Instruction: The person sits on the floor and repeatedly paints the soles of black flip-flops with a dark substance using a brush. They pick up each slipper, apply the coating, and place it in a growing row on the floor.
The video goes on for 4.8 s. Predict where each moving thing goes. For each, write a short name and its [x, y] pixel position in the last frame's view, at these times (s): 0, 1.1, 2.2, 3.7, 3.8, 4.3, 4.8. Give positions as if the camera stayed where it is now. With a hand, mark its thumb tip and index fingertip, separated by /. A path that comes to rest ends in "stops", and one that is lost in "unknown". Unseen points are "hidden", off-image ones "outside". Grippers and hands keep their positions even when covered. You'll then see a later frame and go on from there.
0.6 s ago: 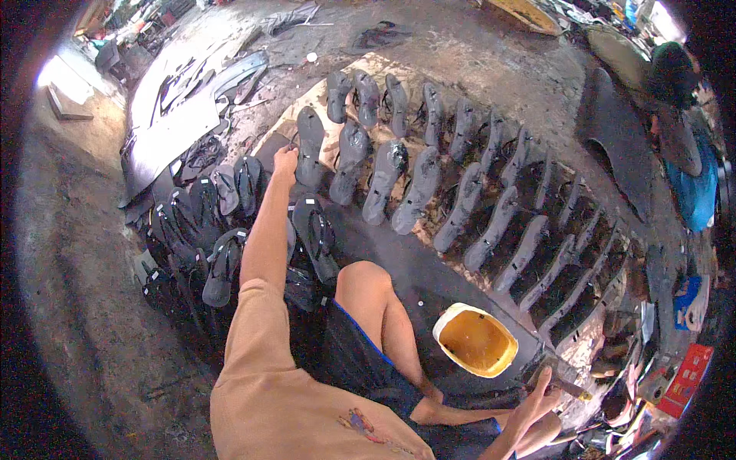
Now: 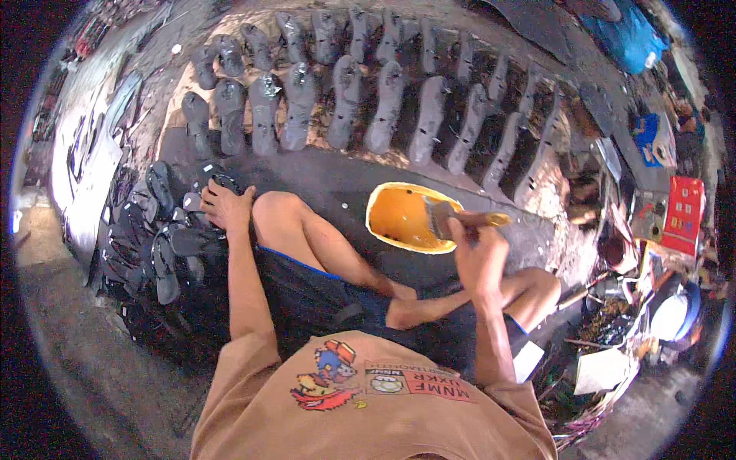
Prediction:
wooden-handled paintbrush: [462, 220] [533, 213] [501, 255] [454, 228] [451, 229] [500, 232] [519, 215]
black flip-flop: [223, 187] [363, 205] [376, 183] [442, 51] stops
black flip-flop: hidden hidden hidden [199, 223] [197, 222] [238, 227] [364, 225]
left hand: [247, 195]/[211, 182] [354, 251]/[362, 226] [368, 250]/[386, 212] [207, 256]/[220, 216] [207, 257]/[220, 219] [224, 267]/[210, 247] [341, 244]/[358, 230]
right hand: [455, 224]/[465, 218] [532, 208]/[525, 196] [441, 267]/[464, 247] [454, 233]/[462, 229] [444, 233]/[453, 231] [490, 234]/[493, 230] [518, 214]/[521, 201]

